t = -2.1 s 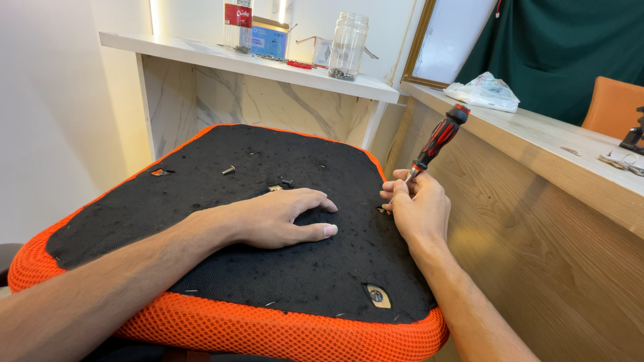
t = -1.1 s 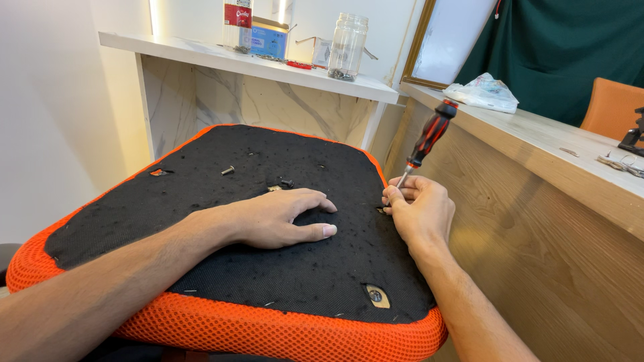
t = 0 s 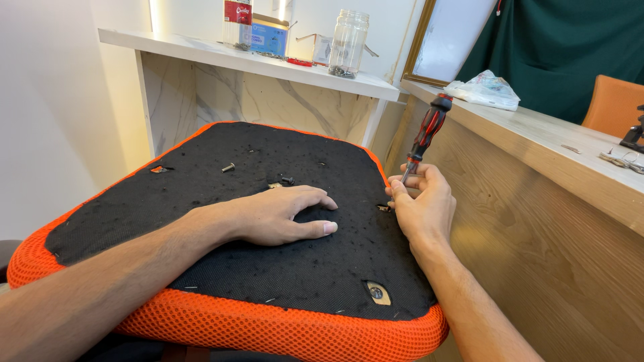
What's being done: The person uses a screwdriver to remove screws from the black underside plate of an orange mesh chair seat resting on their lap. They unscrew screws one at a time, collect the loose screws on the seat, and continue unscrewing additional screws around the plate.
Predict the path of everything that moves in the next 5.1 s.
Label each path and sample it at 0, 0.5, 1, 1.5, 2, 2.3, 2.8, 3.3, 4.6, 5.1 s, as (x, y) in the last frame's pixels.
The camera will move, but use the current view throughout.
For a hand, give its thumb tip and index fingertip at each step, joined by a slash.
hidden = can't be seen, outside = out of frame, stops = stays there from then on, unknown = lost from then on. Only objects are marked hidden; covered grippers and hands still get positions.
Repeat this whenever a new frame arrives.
red and black screwdriver: (420, 149) (414, 147) (428, 146) (446, 151) (446, 154) (462, 164) (466, 166) (454, 160) (435, 134) (423, 132)
right hand: (397, 184)/(404, 172) (396, 183)/(415, 160) (414, 154)/(418, 148) (431, 157)/(423, 152) (426, 160)/(424, 160) (446, 162)/(441, 163) (451, 164)/(444, 165) (440, 159)/(433, 158) (423, 133)/(451, 88) (408, 134)/(426, 88)

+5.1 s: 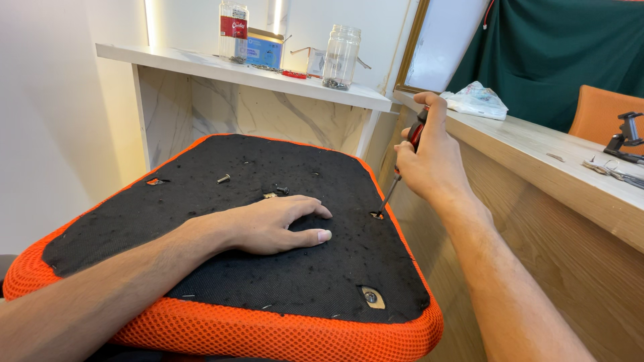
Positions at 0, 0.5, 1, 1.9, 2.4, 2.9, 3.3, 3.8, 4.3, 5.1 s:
red and black screwdriver: (414, 140) (420, 144) (412, 143) (378, 135) (427, 144) (410, 138) (415, 142) (397, 140) (383, 136) (408, 142)
right hand: (399, 142)/(416, 97) (402, 151)/(429, 104) (399, 154)/(422, 109) (372, 153)/(384, 96) (411, 147)/(440, 102) (397, 138)/(419, 90) (400, 148)/(426, 100) (382, 149)/(397, 98) (370, 137)/(386, 98) (391, 147)/(416, 103)

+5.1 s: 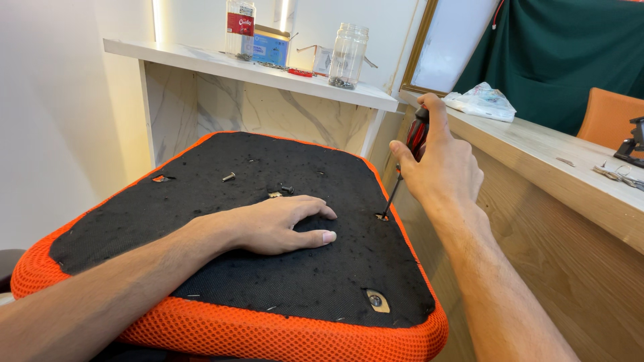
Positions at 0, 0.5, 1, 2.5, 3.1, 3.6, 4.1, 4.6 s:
right hand: (397, 148)/(423, 105) (398, 147)/(420, 95) (399, 150)/(416, 93) (401, 149)/(430, 91) (388, 152)/(415, 99) (401, 149)/(432, 94) (395, 154)/(424, 102) (398, 153)/(432, 107)

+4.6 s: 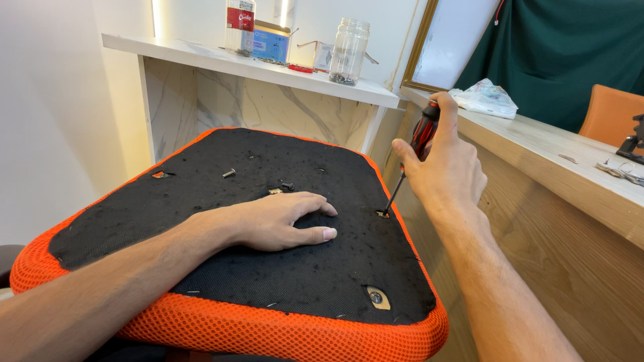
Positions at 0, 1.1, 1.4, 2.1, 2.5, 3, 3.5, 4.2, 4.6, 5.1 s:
red and black screwdriver: (419, 143) (405, 140) (401, 141) (397, 139) (389, 138) (389, 136) (405, 140) (410, 139) (404, 138) (401, 137)
right hand: (401, 149)/(435, 103) (394, 151)/(418, 97) (389, 149)/(410, 94) (387, 151)/(402, 92) (385, 154)/(399, 94) (379, 148)/(395, 92) (395, 144)/(416, 94) (397, 146)/(416, 91) (396, 144)/(411, 89) (392, 144)/(406, 91)

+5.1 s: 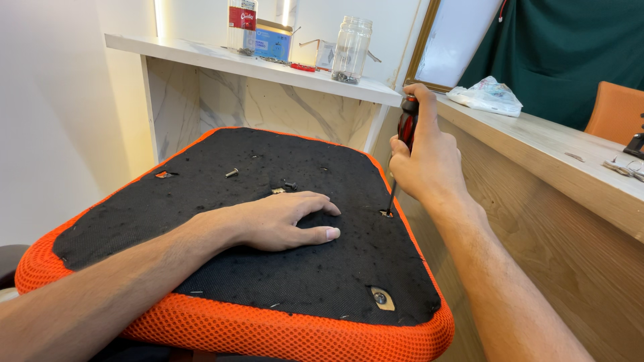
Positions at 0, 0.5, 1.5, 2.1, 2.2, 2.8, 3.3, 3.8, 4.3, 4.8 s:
red and black screwdriver: (404, 137) (418, 143) (433, 152) (428, 148) (424, 148) (417, 141) (408, 141) (415, 141) (429, 146) (407, 142)
right hand: (395, 144)/(410, 90) (402, 151)/(425, 93) (414, 147)/(453, 100) (411, 148)/(442, 96) (405, 151)/(439, 103) (405, 143)/(431, 84) (396, 149)/(420, 95) (402, 150)/(429, 97) (413, 149)/(449, 94) (395, 152)/(419, 94)

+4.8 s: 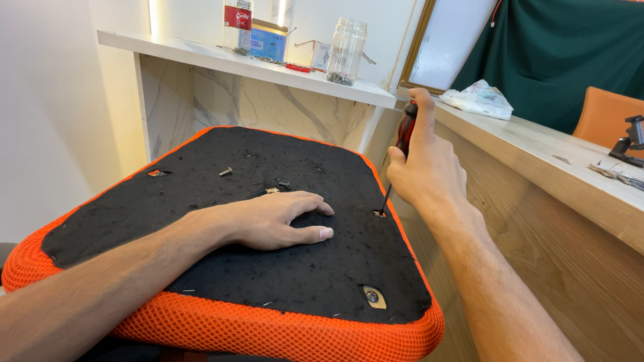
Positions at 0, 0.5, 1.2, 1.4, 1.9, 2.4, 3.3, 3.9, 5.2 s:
red and black screwdriver: (404, 141) (397, 140) (408, 143) (407, 140) (407, 136) (406, 140) (418, 146) (400, 137) (394, 137)
right hand: (391, 151)/(415, 93) (386, 152)/(408, 95) (394, 154)/(424, 93) (395, 145)/(422, 88) (399, 151)/(422, 90) (394, 151)/(417, 95) (398, 151)/(432, 104) (392, 146)/(411, 84) (387, 148)/(403, 91)

